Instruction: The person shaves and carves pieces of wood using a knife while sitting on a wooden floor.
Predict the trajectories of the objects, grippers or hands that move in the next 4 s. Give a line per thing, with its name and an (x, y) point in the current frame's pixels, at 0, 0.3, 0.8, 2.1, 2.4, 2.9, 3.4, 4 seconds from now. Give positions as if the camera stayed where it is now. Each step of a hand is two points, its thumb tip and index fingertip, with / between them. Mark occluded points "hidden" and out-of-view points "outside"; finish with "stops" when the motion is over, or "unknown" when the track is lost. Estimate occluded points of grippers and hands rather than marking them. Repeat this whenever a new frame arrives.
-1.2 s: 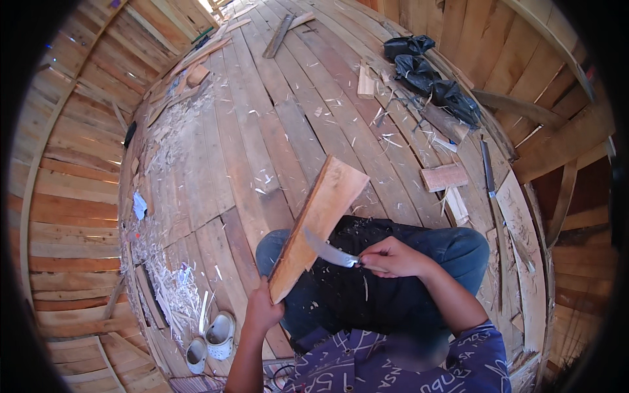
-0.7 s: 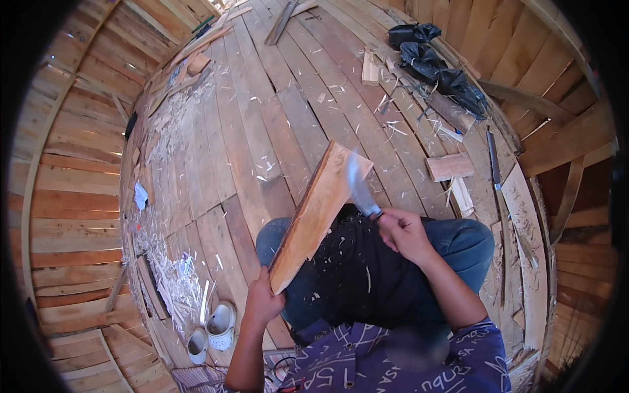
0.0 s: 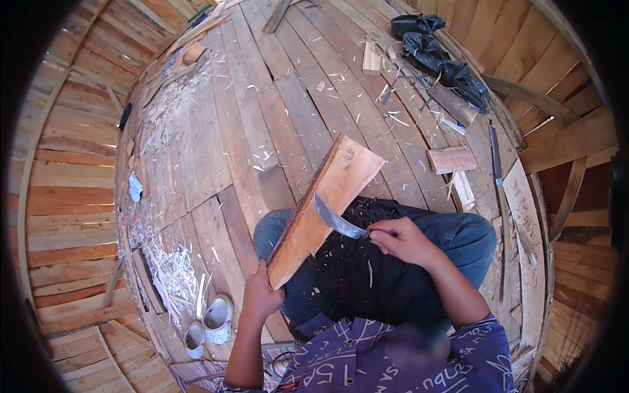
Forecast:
wooden plank with bark edge: (322, 206) (324, 206) (322, 203) (321, 197) (317, 193) (363, 187) (456, 177) (454, 197)
curved carving knife: (346, 227) (347, 229) (358, 208) (363, 206) (369, 199) (391, 267) (479, 269) (523, 213)
left hand: (278, 283)/(270, 267) (278, 282)/(270, 268) (280, 281)/(272, 265) (280, 279)/(274, 262) (279, 278)/(275, 256) (293, 270)/(282, 255) (372, 246)/(368, 230) (372, 248)/(367, 232)
right hand: (371, 231)/(368, 236) (372, 238)/(366, 237) (374, 233)/(369, 238) (374, 244)/(373, 232) (377, 234)/(383, 218) (407, 287)/(414, 270) (480, 301)/(486, 286) (508, 241)/(508, 234)

